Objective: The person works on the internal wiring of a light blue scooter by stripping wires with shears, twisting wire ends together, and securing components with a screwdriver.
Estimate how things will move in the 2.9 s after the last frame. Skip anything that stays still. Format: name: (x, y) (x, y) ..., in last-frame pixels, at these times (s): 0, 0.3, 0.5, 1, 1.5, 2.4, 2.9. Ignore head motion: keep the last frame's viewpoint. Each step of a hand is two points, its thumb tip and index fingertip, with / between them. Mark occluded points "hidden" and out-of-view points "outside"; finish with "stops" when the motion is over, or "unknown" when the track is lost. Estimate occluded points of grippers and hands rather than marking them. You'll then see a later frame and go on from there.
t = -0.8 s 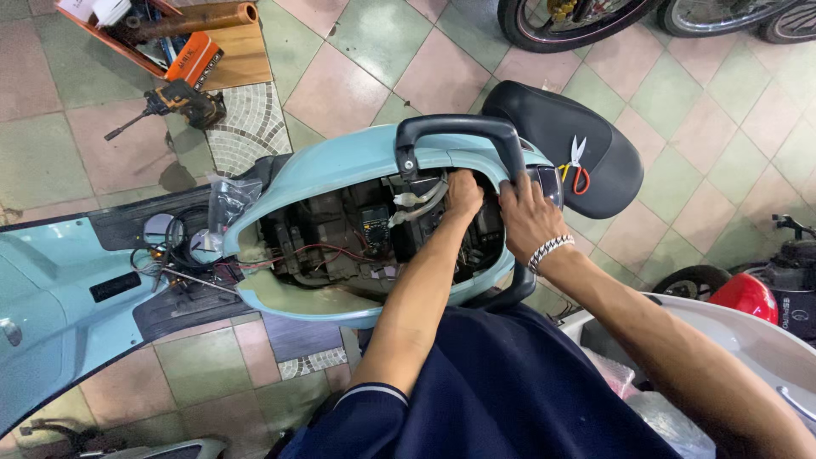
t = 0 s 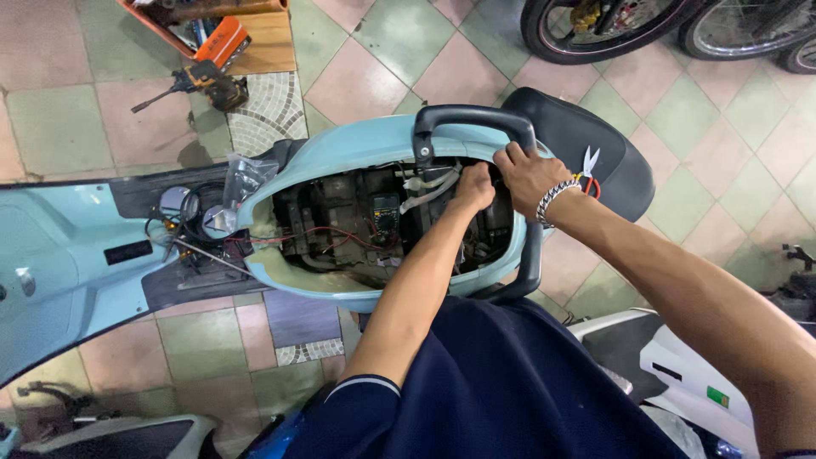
right hand: (514, 184)/(503, 160) (520, 184)/(502, 164) (526, 186)/(512, 168) (520, 193)/(510, 175) (500, 186)/(504, 172) (601, 250)/(610, 250) (597, 249)/(603, 248)

